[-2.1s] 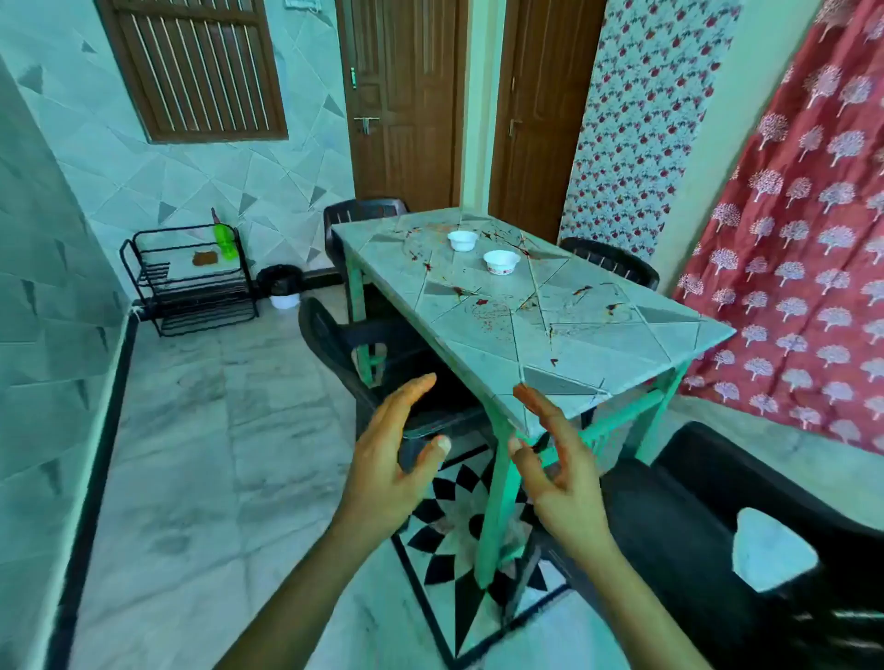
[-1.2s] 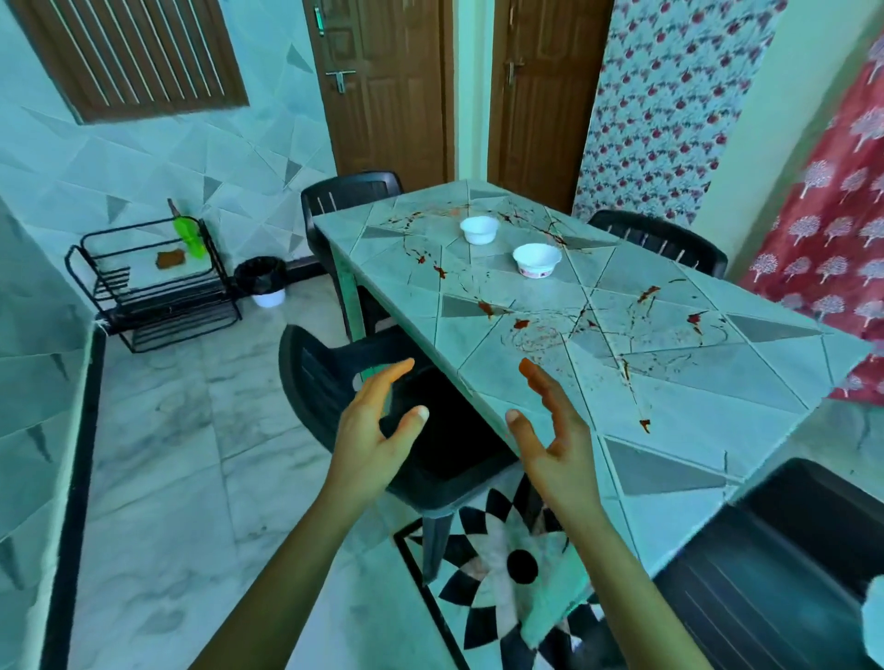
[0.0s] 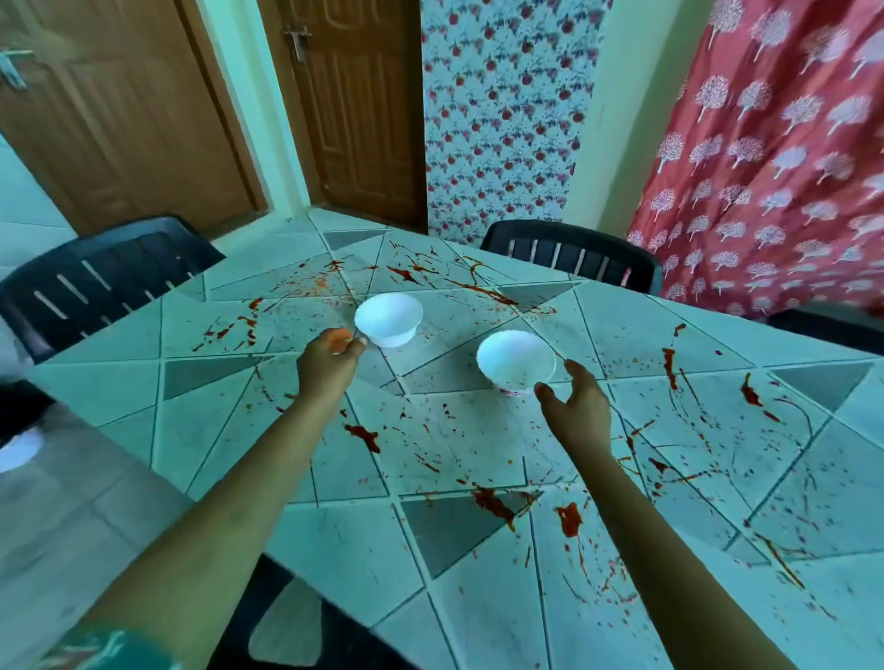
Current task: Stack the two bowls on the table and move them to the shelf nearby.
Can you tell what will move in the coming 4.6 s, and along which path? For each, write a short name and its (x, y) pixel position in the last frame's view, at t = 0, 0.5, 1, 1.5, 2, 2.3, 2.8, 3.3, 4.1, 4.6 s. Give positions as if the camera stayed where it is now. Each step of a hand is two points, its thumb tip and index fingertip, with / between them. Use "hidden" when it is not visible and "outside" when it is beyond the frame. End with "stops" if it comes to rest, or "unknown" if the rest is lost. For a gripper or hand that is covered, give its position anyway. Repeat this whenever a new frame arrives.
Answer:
plain white bowl: (388, 319) (386, 318) (416, 349) (304, 544) outside hidden outside outside outside outside
white bowl with floral pattern: (515, 362) (512, 362) (449, 390) (319, 568) outside outside hidden hidden hidden hidden
left hand: (362, 337)/(352, 334) (371, 331)/(360, 327) (377, 357)/(381, 353) (252, 548)/(251, 525) outside unknown
right hand: (537, 383)/(566, 360) (544, 374)/(545, 388) (486, 383)/(482, 393) (375, 543)/(355, 549) outside outside outside outside outside outside

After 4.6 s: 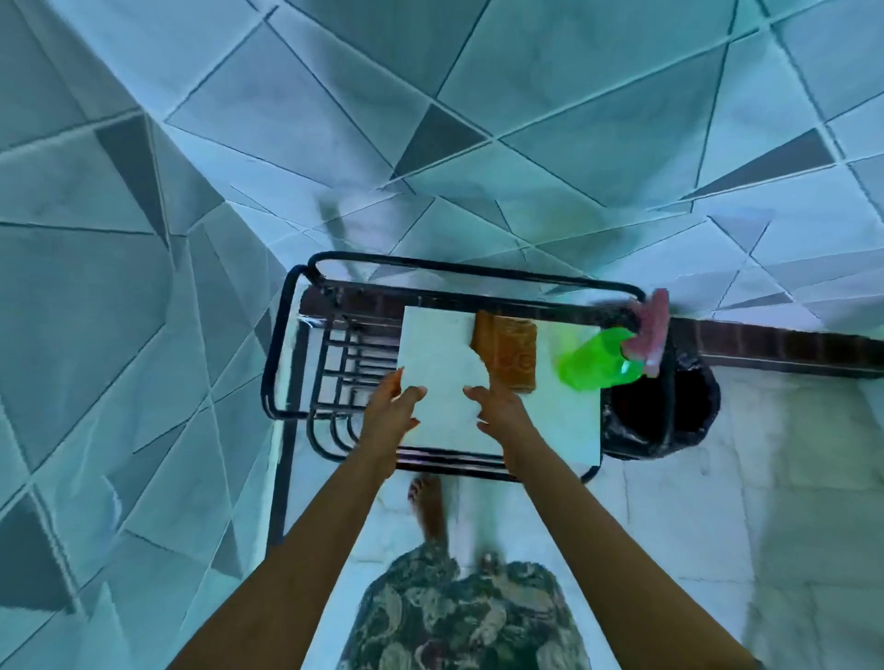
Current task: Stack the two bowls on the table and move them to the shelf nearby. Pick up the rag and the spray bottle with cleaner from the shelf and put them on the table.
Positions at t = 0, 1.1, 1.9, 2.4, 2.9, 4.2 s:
plain white bowl: (445, 383) (426, 342) (426, 342) (426, 342) (426, 342) hidden
orange-brown rag: (507, 351) (507, 351) (502, 346) (530, 366) (606, 639) hidden
green spray bottle with pink nozzle: (608, 356) (608, 356) (608, 355) (645, 390) outside hidden
left hand: (420, 386)/(414, 371) (418, 365)/(415, 348) (524, 354)/(502, 325) (513, 352)/(555, 358) outside/(611, 536) unknown
right hand: (465, 389)/(466, 378) (517, 386)/(518, 377) (611, 337)/(640, 296) (680, 364)/(696, 336) outside unknown

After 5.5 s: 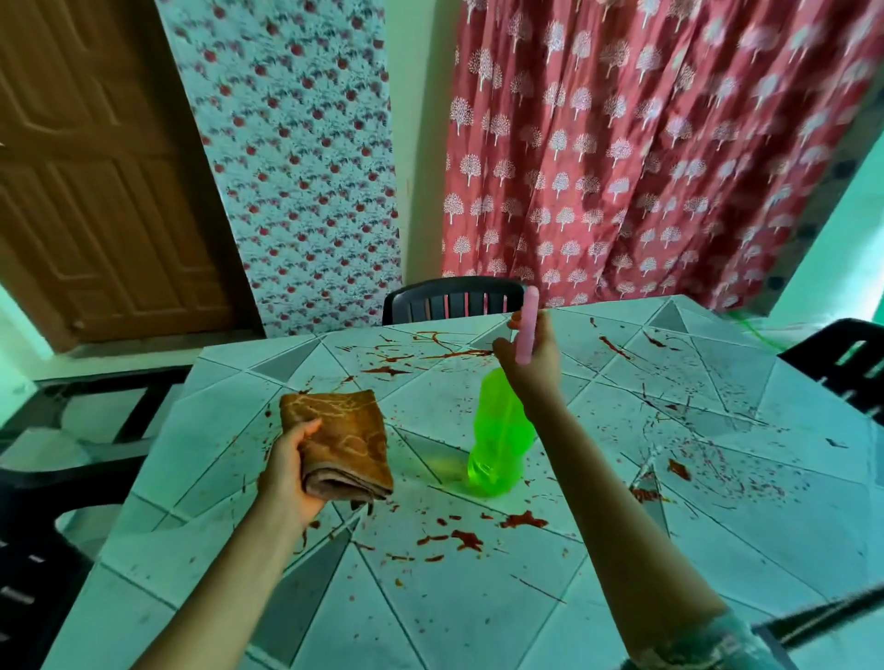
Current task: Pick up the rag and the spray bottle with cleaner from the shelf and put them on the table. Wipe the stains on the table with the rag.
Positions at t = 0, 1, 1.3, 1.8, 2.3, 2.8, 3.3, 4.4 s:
orange-brown rag: (338, 443) (46, 628) outside outside outside (371, 581) outside (400, 551)
left hand: (328, 419)/(336, 421) (44, 604)/(47, 592) outside outside/(80, 669) outside (364, 568)/(360, 580) (316, 654)/(295, 666) (382, 534)/(378, 525)
right hand: (494, 343)/(516, 315) (324, 634)/(360, 553) outside/(355, 593) outside/(369, 588) (449, 640)/(474, 570) (450, 646)/(470, 570) (497, 622)/(507, 560) (481, 621)/(482, 548)

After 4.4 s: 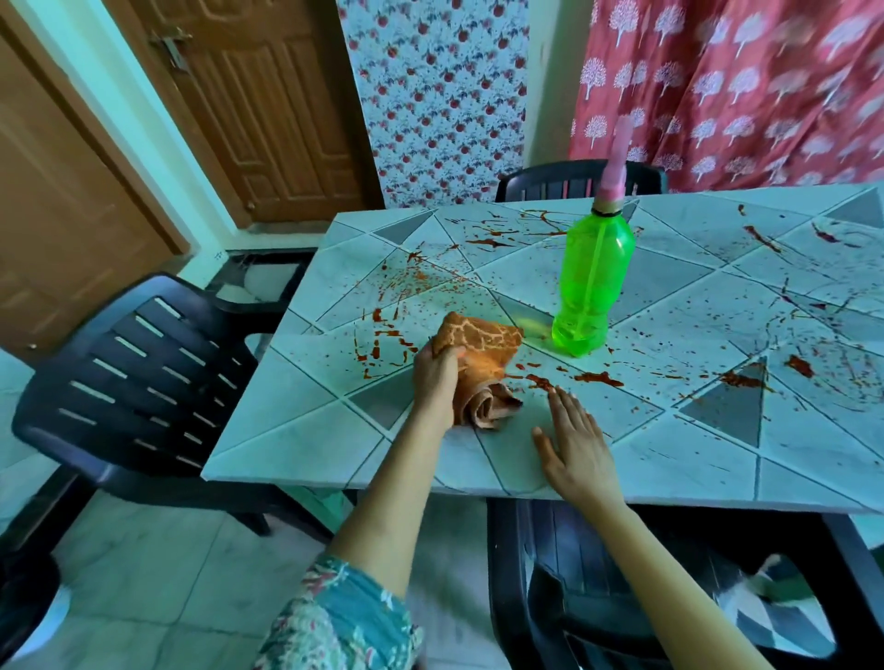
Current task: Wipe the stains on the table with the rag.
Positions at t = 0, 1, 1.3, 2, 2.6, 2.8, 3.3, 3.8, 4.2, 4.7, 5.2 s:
orange-brown rag: (478, 366) (391, 358) (314, 321) (366, 298) (391, 300) (378, 274) (333, 286) (310, 234) (385, 259) (331, 223) (410, 235)
left hand: (464, 349)/(462, 343) (403, 346)/(400, 350) (305, 302)/(308, 304) (347, 273)/(355, 283) (408, 287)/(405, 303) (363, 255)/(374, 266) (361, 270)/(344, 276) (303, 217)/(311, 234) (411, 251)/(404, 258) (331, 205)/(335, 226) (429, 236)/(425, 234)
right hand: (538, 428)/(553, 387) (436, 404)/(464, 372) (441, 378)/(472, 348) (440, 375)/(477, 350) (456, 337)/(486, 314) (456, 320)/(486, 300) (460, 309)/(489, 290) (467, 293)/(496, 276) (479, 291)/(505, 271) (471, 270)/(504, 257) (482, 266)/(514, 252)

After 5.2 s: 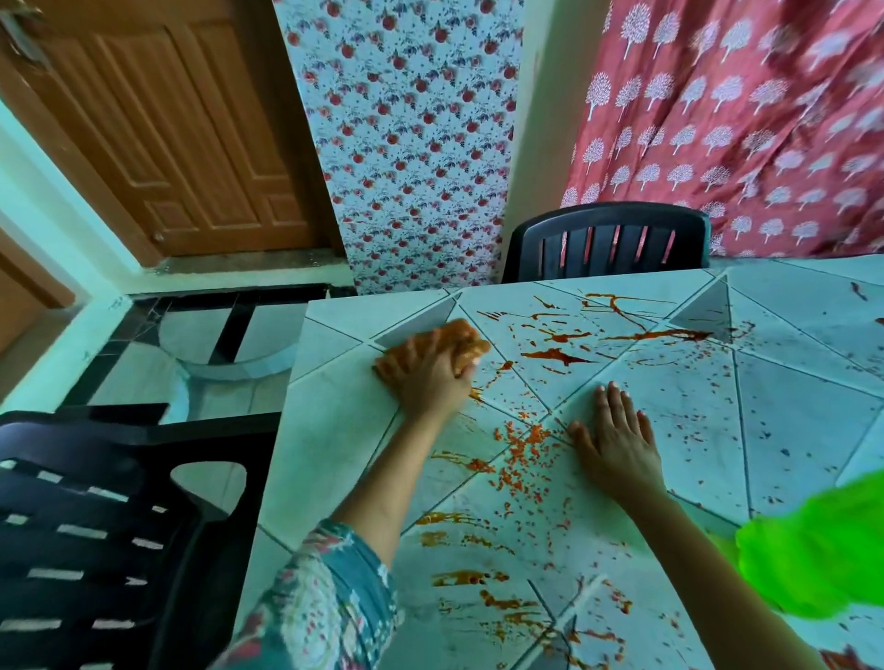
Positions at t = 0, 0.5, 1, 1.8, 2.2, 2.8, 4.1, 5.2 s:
orange-brown rag: (439, 352) (342, 297) (550, 317) (573, 391) (370, 378) (594, 442) (609, 534) outside
left hand: (474, 359)/(459, 346) (357, 273)/(347, 300) (558, 317)/(543, 313) (584, 399)/(580, 371) (372, 361)/(365, 364) (594, 435)/(600, 404) (603, 528)/(602, 509) (354, 655)/(349, 642)
right hand: (572, 416)/(607, 381) (577, 404)/(608, 369) (581, 405)/(608, 367) (621, 485)/(646, 440) (639, 522)/(651, 467) (640, 556)/(654, 485) (684, 653)/(677, 545) outside/(756, 652)

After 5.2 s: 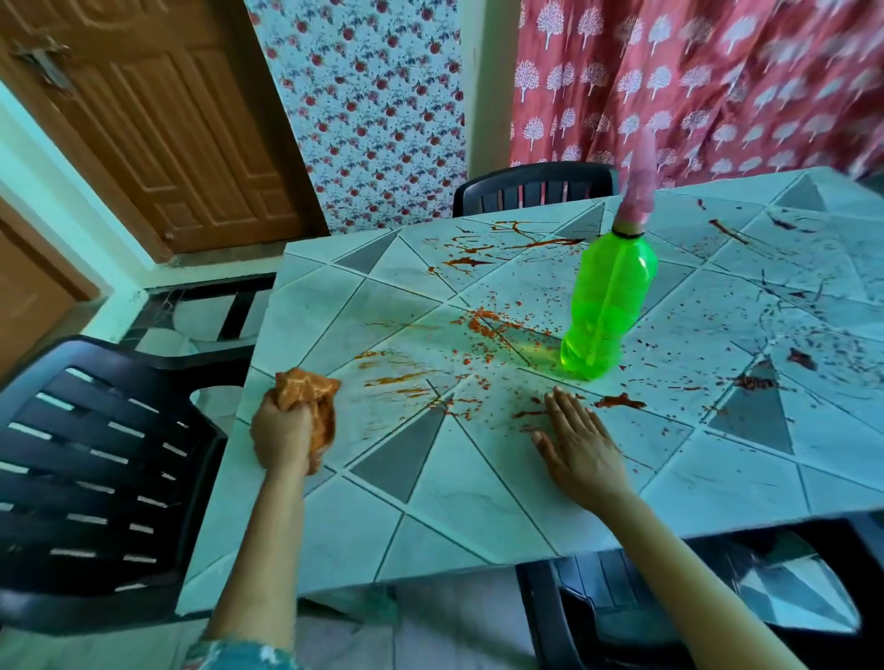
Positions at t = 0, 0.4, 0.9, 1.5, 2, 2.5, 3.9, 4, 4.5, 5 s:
orange-brown rag: (308, 410) (485, 368) (442, 396) (435, 409) (433, 447) (632, 417) (576, 445) (543, 459) (526, 410) (501, 355)
left hand: (301, 394)/(299, 396) (475, 373)/(463, 359) (449, 391)/(438, 381) (439, 413)/(433, 405) (430, 430)/(432, 431) (627, 407)/(629, 380) (573, 444)/(566, 426) (542, 457)/(535, 441) (532, 408)/(539, 371) (475, 370)/(512, 344)
right hand: (538, 433)/(549, 389) (642, 440)/(647, 391) (659, 436)/(663, 392) (663, 438)/(662, 395) (722, 434)/(721, 390) (719, 434)/(720, 394) (719, 437)/(717, 400) (717, 436)/(717, 400) (649, 411)/(661, 377) (582, 398)/(617, 373)

